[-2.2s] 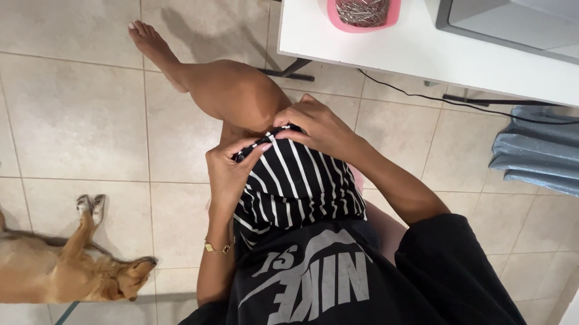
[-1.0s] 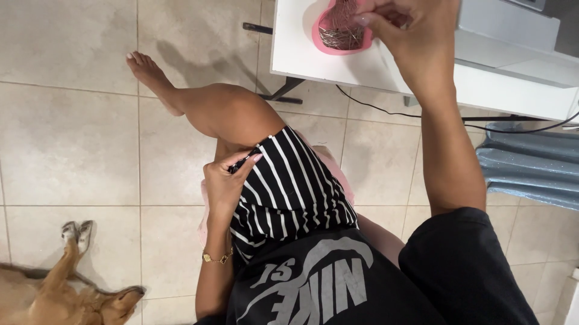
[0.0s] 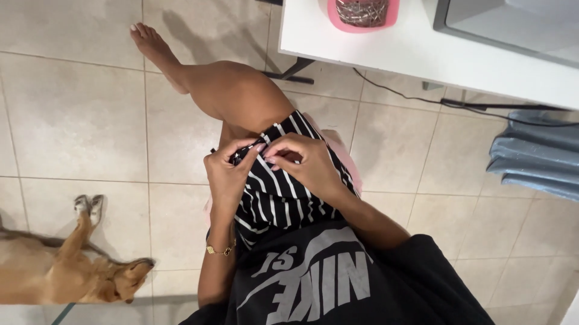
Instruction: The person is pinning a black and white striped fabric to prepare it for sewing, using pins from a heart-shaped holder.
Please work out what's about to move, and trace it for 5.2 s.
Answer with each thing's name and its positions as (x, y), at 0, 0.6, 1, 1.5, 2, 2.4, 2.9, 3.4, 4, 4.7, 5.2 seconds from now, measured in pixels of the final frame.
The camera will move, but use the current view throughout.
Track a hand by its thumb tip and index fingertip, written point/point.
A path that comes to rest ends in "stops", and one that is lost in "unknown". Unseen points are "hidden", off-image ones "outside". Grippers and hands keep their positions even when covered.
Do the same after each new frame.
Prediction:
black and white striped fabric: (285, 185) (289, 183) (289, 184) (290, 185) (297, 184) (299, 185) (298, 185) (299, 183) (301, 182) (299, 181) (295, 183)
metal sewing pin: hidden hidden hidden hidden hidden hidden hidden hidden hidden outside (278, 153)
left hand: (263, 144)/(259, 138) (260, 143)/(261, 137) (266, 146)/(265, 141) (249, 143)/(243, 135) (261, 149)/(259, 137) (267, 147)/(263, 134) (273, 146)/(268, 141) (278, 139)/(277, 133) (271, 140)/(271, 133) stops
right hand: (269, 160)/(267, 154) (268, 153)/(269, 150) (263, 152)/(275, 148) (263, 152)/(281, 149) (271, 156)/(264, 118) (277, 143)/(276, 135) (283, 144)/(284, 130) (281, 136)/(282, 130) (347, 21)/(359, 13) outside/(380, 3) (282, 155)/(279, 147)

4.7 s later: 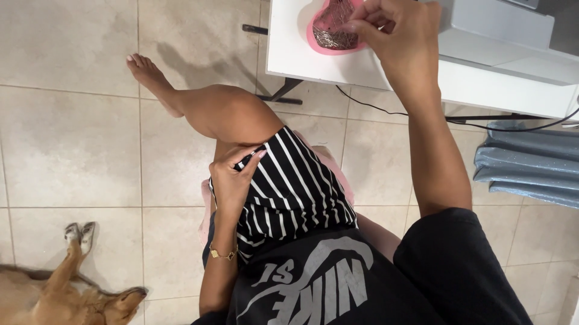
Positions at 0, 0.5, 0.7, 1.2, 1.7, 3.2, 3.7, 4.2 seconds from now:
metal sewing pin: (347, 22) (270, 163) (273, 160) hidden hidden hidden hidden hidden
metal sewing pin: hidden hidden hidden hidden (377, 63) (265, 160) (263, 163) hidden
left hand: (264, 152)/(262, 146) (265, 150)/(263, 145) (265, 149)/(263, 144) (262, 151)/(260, 144) (262, 152)/(261, 147) (265, 150)/(264, 143) (262, 153)/(255, 144) (278, 169)/(265, 153)
right hand: (351, 23)/(353, 27) (274, 165)/(271, 157) (275, 162)/(273, 154) (344, 19)/(340, 21) (388, 65)/(383, 63) (268, 163)/(269, 162) (268, 164)/(273, 164) (273, 162)/(277, 157)

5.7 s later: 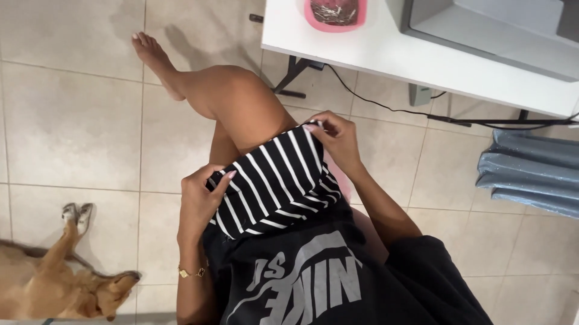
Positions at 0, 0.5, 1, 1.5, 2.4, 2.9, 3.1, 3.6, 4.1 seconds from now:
left hand: (231, 172)/(230, 173) (227, 159)/(232, 163) (219, 155)/(202, 179) (233, 166)/(234, 168) (241, 164)/(238, 158) (248, 167)/(247, 161) (249, 168)/(248, 163) (240, 164)/(237, 159) (240, 162)/(237, 155)
right hand: (306, 126)/(307, 120) (359, 17)/(362, 21) (341, 15)/(336, 10) outside (248, 170)/(247, 158) (248, 172)/(261, 158) (248, 171)/(262, 158) (247, 172)/(261, 164) (250, 157)/(246, 143)

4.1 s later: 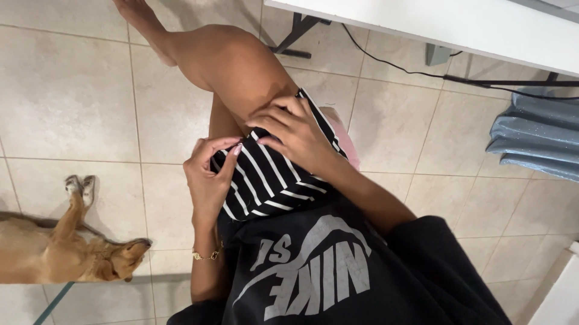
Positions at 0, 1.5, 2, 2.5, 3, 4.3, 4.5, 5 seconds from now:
black and white striped fabric: (274, 172) (281, 162) (281, 166) (280, 168) (280, 161) (287, 159) stops
left hand: (241, 146)/(238, 137) (264, 128)/(257, 123) (265, 129)/(257, 126) (264, 131)/(256, 127) (265, 130)/(262, 128) (260, 127)/(260, 125) (261, 129)/(260, 124) (254, 120)/(255, 116)
right hand: (253, 139)/(247, 124) (268, 123)/(264, 112) (267, 118)/(277, 121) (267, 128)/(277, 122) (288, 114)/(293, 105) outside outside outside

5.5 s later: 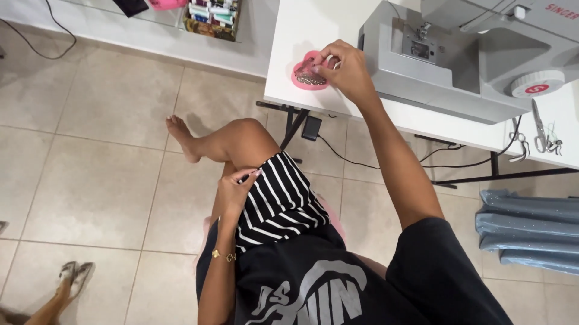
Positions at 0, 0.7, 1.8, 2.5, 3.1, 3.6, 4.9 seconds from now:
black and white striped fabric: (277, 202) (276, 194) (274, 191) (274, 193) (273, 194) (278, 189) (276, 190)
metal sewing pin: (313, 66) (335, 71) (263, 171) (260, 174) hidden hidden hidden
left hand: (259, 171)/(259, 170) (257, 165)/(258, 164) (259, 165)/(257, 162) (258, 164)/(256, 161) (260, 164)/(261, 162) (271, 168)/(267, 166) (257, 162)/(258, 166)
right hand: (312, 67)/(317, 67) (337, 73)/(338, 72) (265, 175)/(266, 172) (261, 176)/(272, 171) (263, 171)/(260, 151) (279, 167)/(280, 158) (319, 83)/(314, 78)

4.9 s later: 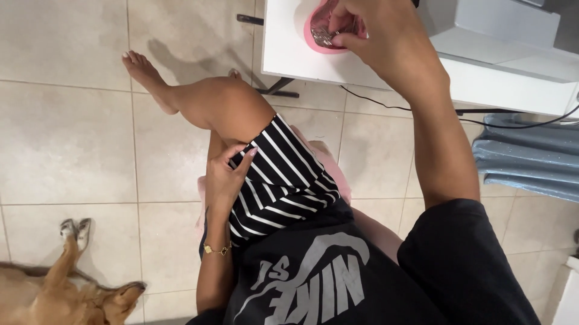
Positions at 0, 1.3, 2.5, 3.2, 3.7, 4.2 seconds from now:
left hand: (254, 150)/(256, 151) (253, 153)/(253, 151) (258, 149)/(256, 146) (251, 152)/(245, 139) (262, 162)/(253, 147) (238, 181)/(240, 193)
right hand: (343, 44)/(337, 36) (328, 83)/(327, 76) (258, 155)/(263, 150) (256, 155)/(271, 150) (273, 147)/(276, 142) (294, 174)/(296, 178)

